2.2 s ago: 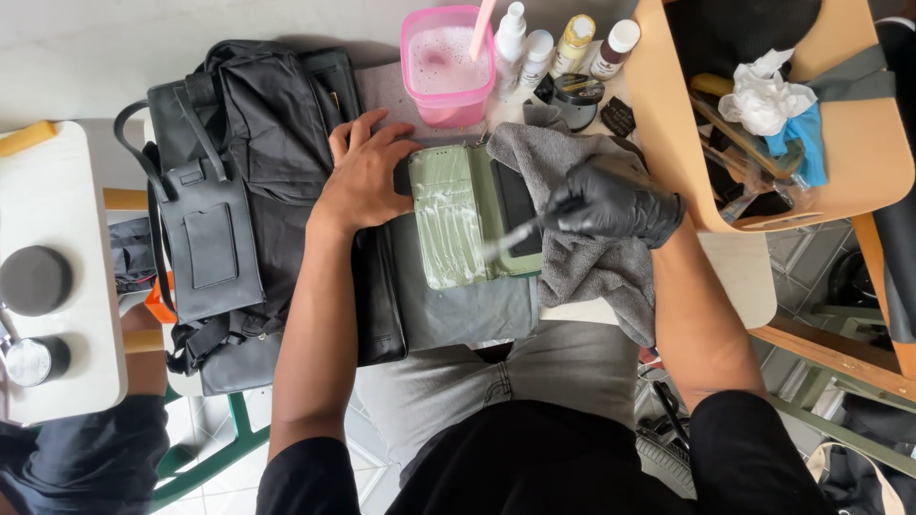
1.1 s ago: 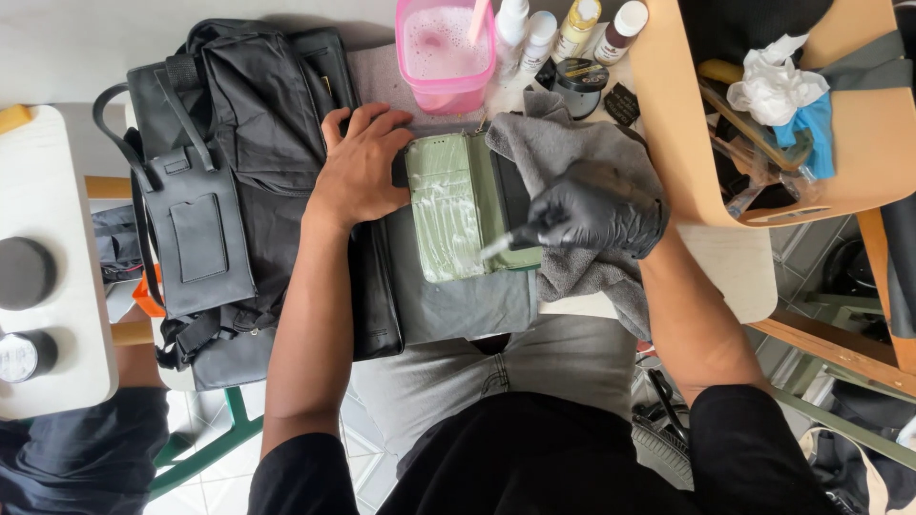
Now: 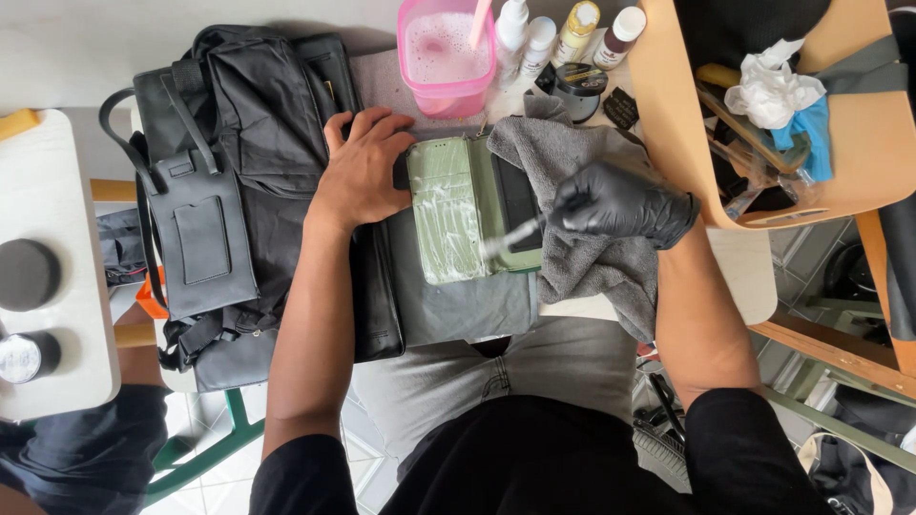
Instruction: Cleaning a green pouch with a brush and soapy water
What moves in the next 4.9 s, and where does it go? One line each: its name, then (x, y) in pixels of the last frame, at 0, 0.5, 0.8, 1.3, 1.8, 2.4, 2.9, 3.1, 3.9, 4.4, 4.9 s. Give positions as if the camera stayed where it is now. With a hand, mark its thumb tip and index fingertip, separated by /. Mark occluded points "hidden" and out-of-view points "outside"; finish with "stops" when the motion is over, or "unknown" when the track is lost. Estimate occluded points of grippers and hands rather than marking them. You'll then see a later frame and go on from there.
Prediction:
small white toothbrush: (521, 232) (526, 231) (516, 203) (494, 172) (492, 174) (470, 170) (461, 164) (458, 153) (452, 169) (463, 163) (473, 154)
left hand: (404, 194)/(410, 153) (402, 193)/(411, 151) (403, 193)/(412, 151) (404, 192)/(413, 152) (406, 192)/(414, 148) (405, 186)/(407, 159) (411, 182)/(402, 166) (410, 183)/(403, 166) (428, 188)/(406, 159) (421, 191)/(410, 156) (409, 191)/(406, 159)
right hand: (564, 224)/(545, 207) (561, 219)/(556, 205) (548, 205)/(547, 184) (532, 211)/(526, 198) (523, 187)/(517, 178) (492, 195)/(487, 180) (494, 195)/(477, 173) (493, 180)/(472, 157) (481, 194)/(466, 160) (498, 182)/(485, 159) (511, 183)/(499, 168)

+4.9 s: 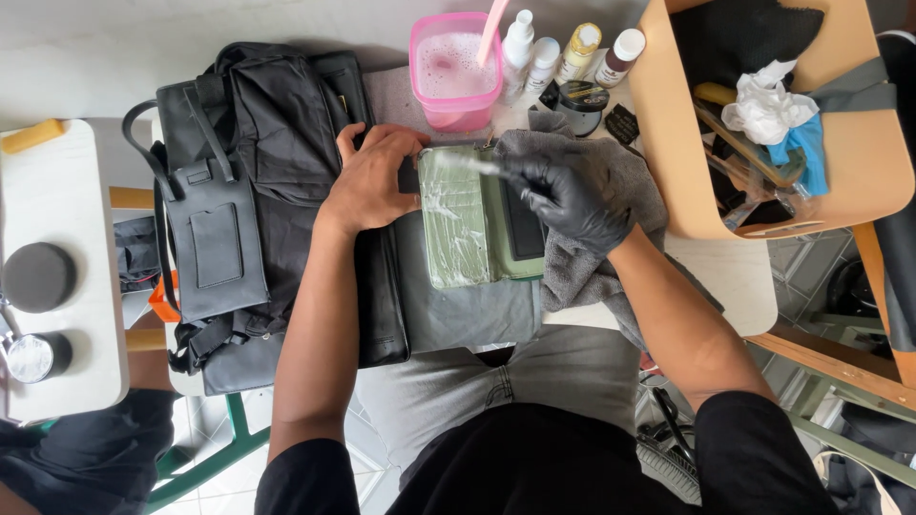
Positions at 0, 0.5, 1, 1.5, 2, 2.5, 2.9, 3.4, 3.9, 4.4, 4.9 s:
small white toothbrush: (478, 166) (491, 162) (506, 162) (510, 161) (512, 170) (498, 174) (481, 189) (473, 185) (460, 159) (462, 161) (459, 194)
left hand: (416, 200)/(414, 170) (422, 198)/(413, 169) (428, 197)/(414, 170) (429, 197)/(417, 167) (425, 197)/(420, 164) (421, 195)/(419, 163) (425, 197)/(420, 164) (423, 197)/(418, 167) (437, 193)/(424, 162) stops
right hand: (515, 194)/(503, 180) (526, 192)/(516, 172) (525, 179)/(505, 149) (538, 174)/(528, 150) (553, 184)/(539, 174) (532, 202)/(518, 178) (517, 204)/(507, 194) (496, 202)/(485, 176) (481, 182)/(473, 165) (502, 191)/(493, 163) (486, 205)/(477, 182)

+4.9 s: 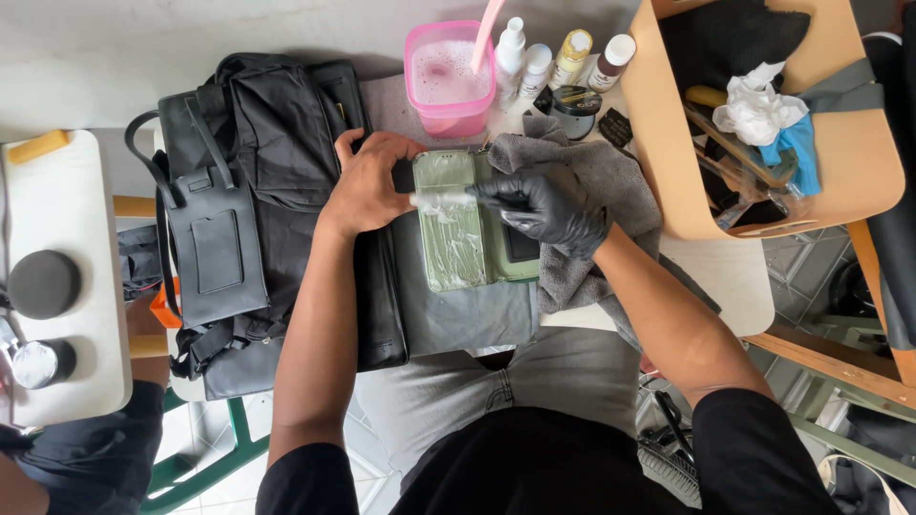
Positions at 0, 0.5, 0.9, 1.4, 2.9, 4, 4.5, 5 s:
small white toothbrush: (455, 199) (469, 205) (478, 172) (487, 191) (505, 200) (491, 197) (476, 213) (466, 197)
left hand: (437, 202)/(419, 167) (435, 198)/(419, 168) (431, 199)/(419, 168) (412, 199)/(417, 168) stops
right hand: (482, 209)/(473, 187) (498, 198)/(481, 184) (508, 194)/(499, 175) (517, 194)/(511, 185) (536, 199)/(527, 187) (516, 210)/(510, 201) (518, 227)/(500, 199) (486, 216)/(478, 201)

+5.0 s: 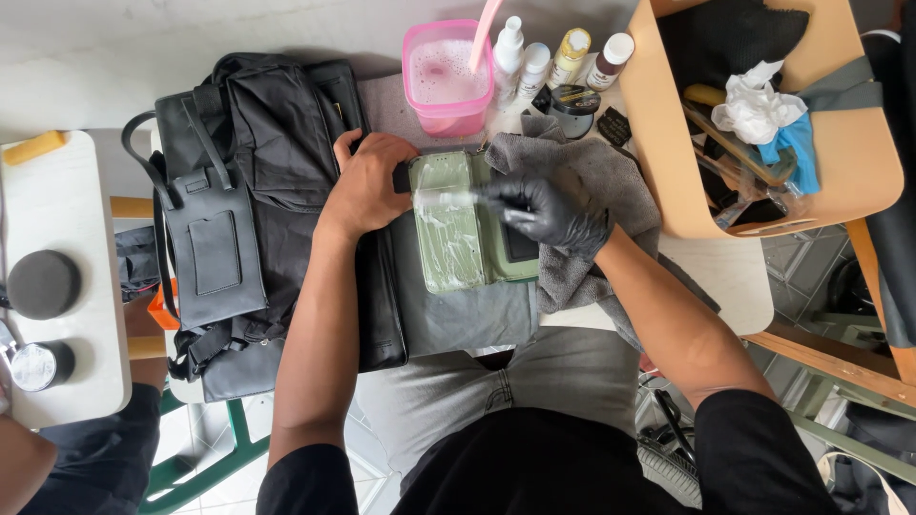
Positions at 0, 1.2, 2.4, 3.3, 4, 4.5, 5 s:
small white toothbrush: (464, 197) (455, 166) (481, 179) (508, 196) (504, 199) (500, 176) (488, 164)
left hand: (405, 196)/(414, 168) (435, 192)/(419, 169) (425, 191)/(419, 165) (419, 193)/(418, 164) stops
right hand: (484, 216)/(476, 202) (485, 191)/(478, 169) (514, 194)/(502, 179) (540, 196)/(533, 186) (533, 200)/(525, 190) (525, 182)/(520, 172) (512, 206)/(509, 190)

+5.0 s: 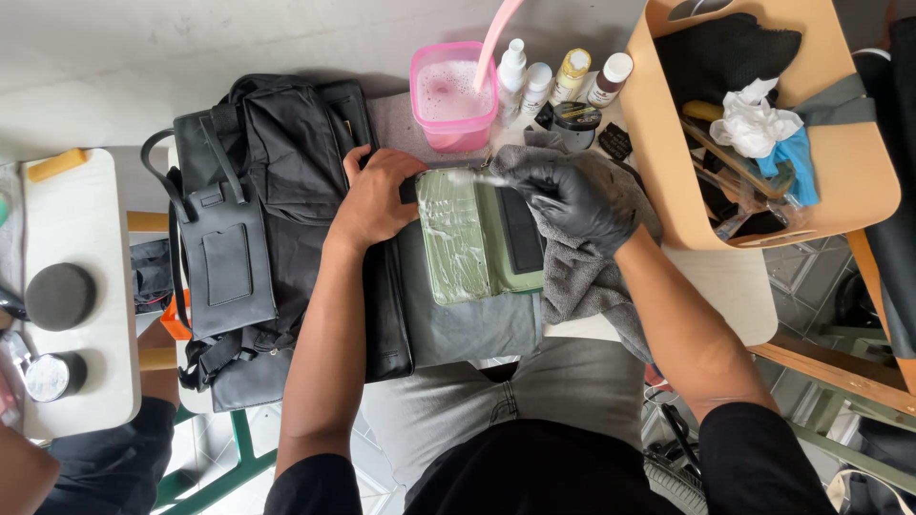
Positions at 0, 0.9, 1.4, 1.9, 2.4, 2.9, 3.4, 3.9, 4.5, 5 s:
small white toothbrush: (491, 179) (482, 198) (474, 206) (465, 184) (465, 194) (460, 212) (459, 179) (477, 180) (479, 193) (490, 172)
right hand: (515, 219)/(512, 204) (497, 207)/(491, 196) (505, 215)/(491, 197) (486, 193)/(474, 176) (495, 198)/(477, 178) (481, 219)/(468, 201) (477, 183)/(474, 171) (503, 219)/(494, 204) (510, 208)/(501, 193) (521, 210)/(515, 200)

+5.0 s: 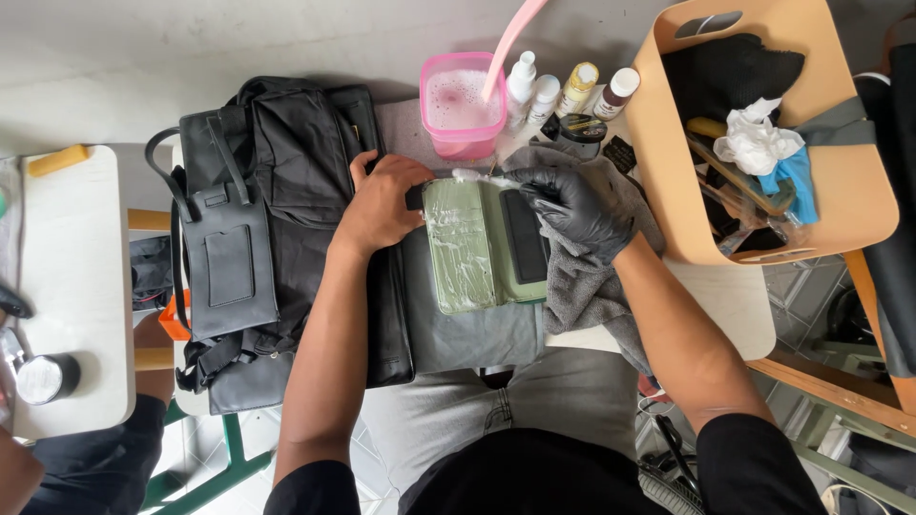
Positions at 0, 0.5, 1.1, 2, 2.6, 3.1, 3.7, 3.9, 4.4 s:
small white toothbrush: (495, 180) (503, 183) (513, 225) (503, 188) (492, 216) (485, 213) (484, 223) (479, 234) (478, 232)
right hand: (525, 220)/(519, 210) (523, 223)/(526, 212) (535, 229)/(532, 211) (527, 204)/(512, 178) (518, 226)/(512, 213) (513, 223)/(499, 210) (508, 228)/(494, 214) (511, 232)/(498, 221) (502, 241)/(491, 227)

